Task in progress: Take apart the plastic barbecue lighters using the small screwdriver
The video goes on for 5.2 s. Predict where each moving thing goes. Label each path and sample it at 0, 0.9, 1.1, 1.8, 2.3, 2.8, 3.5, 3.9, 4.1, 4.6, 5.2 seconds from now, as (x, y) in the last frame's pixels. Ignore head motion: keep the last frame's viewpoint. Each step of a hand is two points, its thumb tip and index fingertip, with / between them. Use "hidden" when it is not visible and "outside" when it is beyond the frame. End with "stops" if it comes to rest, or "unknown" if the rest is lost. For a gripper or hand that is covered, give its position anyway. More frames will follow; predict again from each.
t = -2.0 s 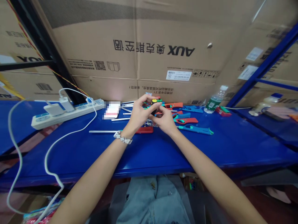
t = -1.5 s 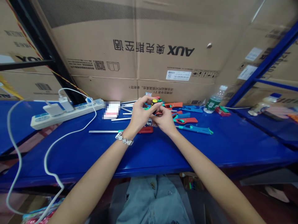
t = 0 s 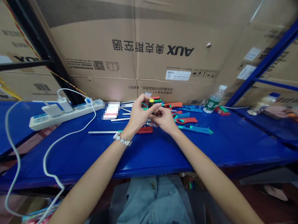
black and yellow screwdriver: (151, 107) (154, 107) (154, 109) (155, 110) (154, 109) (155, 109) (167, 102) (160, 116) (159, 118) (155, 129) (150, 128)
left hand: (160, 104)/(156, 101) (159, 104)/(154, 101) (156, 102)/(160, 99) (158, 104)/(156, 103) (158, 104)/(154, 102) (156, 102)/(152, 100) (152, 126)/(152, 127) (151, 126)/(151, 128) (152, 127)/(151, 129) (151, 124)/(150, 127) (142, 120)/(141, 122)
right hand: (145, 115)/(153, 115) (147, 115)/(157, 116) (148, 115)/(153, 117) (147, 115)/(152, 115) (147, 115)/(155, 117) (147, 116)/(152, 114) (158, 104)/(160, 109) (157, 119)/(162, 122) (158, 122)/(161, 121) (148, 134)/(150, 128) (147, 135)/(150, 131)

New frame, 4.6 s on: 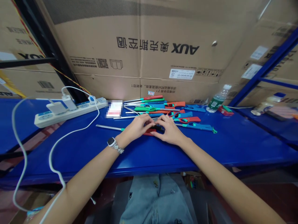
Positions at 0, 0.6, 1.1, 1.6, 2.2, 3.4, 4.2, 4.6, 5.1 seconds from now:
black and yellow screwdriver: (159, 128) (152, 127) (153, 130) stops
red barbecue lighter: (145, 133) (142, 132) (142, 131) (143, 114) (145, 118) (141, 119) (135, 114) (141, 117) (149, 111)
left hand: (154, 123)/(153, 125) (145, 118)/(144, 121) (144, 116)/(145, 118) (126, 99)/(124, 101) (146, 98)/(148, 106) (148, 120)/(145, 124) (142, 114)/(136, 121) (146, 94)/(147, 103) (148, 106)/(149, 105)
right hand: (151, 133)/(152, 127) (150, 134)/(153, 129) (146, 135)/(148, 128) (146, 124)/(153, 127) (141, 125)/(147, 131) (158, 105)/(163, 114) (147, 121)/(146, 119) (143, 120)/(143, 120) (148, 118)/(145, 112)

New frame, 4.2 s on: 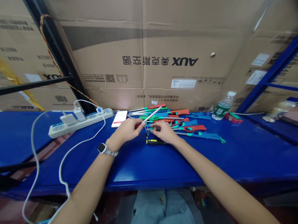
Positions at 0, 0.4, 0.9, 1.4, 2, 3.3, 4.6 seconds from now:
red barbecue lighter: (140, 124) (145, 128) (152, 121) (152, 122) (152, 122) (151, 118) (155, 117)
left hand: (146, 124)/(141, 131) (150, 105)/(150, 113) (152, 116)/(153, 114) (152, 119)/(151, 114) (152, 120)/(151, 119) (147, 122)/(147, 119) (146, 123)/(145, 125)
right hand: (151, 130)/(150, 128) (147, 130)/(147, 129) (152, 127)/(150, 122) (152, 126)/(149, 118) (156, 122)/(150, 123) (159, 119)/(155, 120) (161, 118)/(159, 119)

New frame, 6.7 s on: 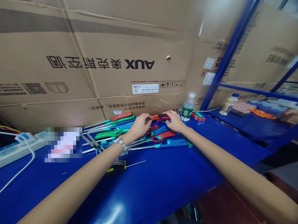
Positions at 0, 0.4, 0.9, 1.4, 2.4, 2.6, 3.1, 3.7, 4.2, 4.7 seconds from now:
black and yellow screwdriver: (119, 167) (119, 167) (119, 167) (119, 167) (119, 167) (119, 167) (119, 167) (119, 167) (119, 167) (125, 163)
red barbecue lighter: (161, 119) (167, 119) stops
blue barbecue lighter: (169, 143) (164, 145) (157, 137) (131, 137) (139, 131) (140, 131) (135, 137) (128, 146) (112, 156) (115, 164)
bunch of metal hex keys on a ring: (95, 144) (95, 144) (95, 144) (121, 154) (130, 111) (134, 102) (135, 121) (129, 127) stops
left hand: (151, 122)/(154, 121) (145, 142)/(146, 142) (97, 153)/(111, 148) (105, 153)/(108, 154) (129, 111)/(128, 113) (130, 100)/(130, 102) (132, 119)/(133, 117) (70, 144)/(80, 133) (91, 161)/(95, 157) (79, 162)/(77, 163)
right hand: (167, 121)/(162, 115) (167, 149)/(162, 142) (155, 137)/(147, 133) (129, 138)/(124, 140) (138, 135)/(132, 134) (138, 135)/(131, 134) (136, 141)/(130, 141) (127, 149)/(123, 150) (113, 155)/(111, 150) (120, 170)/(124, 165)

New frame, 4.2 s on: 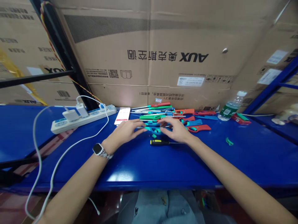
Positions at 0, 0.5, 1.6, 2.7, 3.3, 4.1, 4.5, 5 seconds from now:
black and yellow screwdriver: (162, 142) (166, 139) (167, 139) (166, 138) (169, 130) (176, 118) (177, 118) (179, 118)
blue barbecue lighter: (158, 131) (159, 138) (154, 142) (153, 139) (159, 140) stops
left hand: (146, 129)/(145, 128) (138, 127)/(134, 129) (126, 133)/(124, 134) (149, 135)/(150, 134) (158, 130)/(157, 130) (157, 143)/(157, 141) (158, 142)/(159, 137) (161, 143)/(159, 138)
right hand: (161, 130)/(158, 126) (165, 142)/(168, 140) (163, 145)/(158, 139) (163, 143)/(159, 138) (164, 134)/(162, 129) (172, 118)/(172, 121) (171, 118)/(172, 120) (172, 119)/(174, 119)

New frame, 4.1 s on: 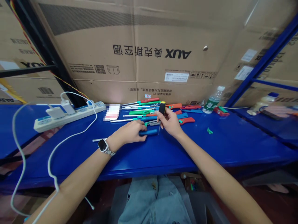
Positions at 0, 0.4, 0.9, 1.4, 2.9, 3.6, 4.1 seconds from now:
black and yellow screwdriver: (162, 111) (163, 112) (164, 112) (159, 114) (155, 112) (155, 113) (150, 113)
blue barbecue lighter: (145, 133) (145, 131) (147, 133) (145, 133) (144, 132) (135, 139) (135, 139)
left hand: (146, 136)/(146, 134) (146, 134)/(147, 131) (149, 136)/(148, 131) (149, 136)/(148, 131) (148, 136)/(146, 132) (160, 106)/(161, 104) (154, 103)/(159, 101)
right hand: (156, 111)/(158, 115) (156, 111)/(158, 114) (157, 112)/(160, 113) (151, 116)/(155, 114) (149, 118)/(152, 118) (148, 118)/(151, 119) (144, 119)/(152, 121)

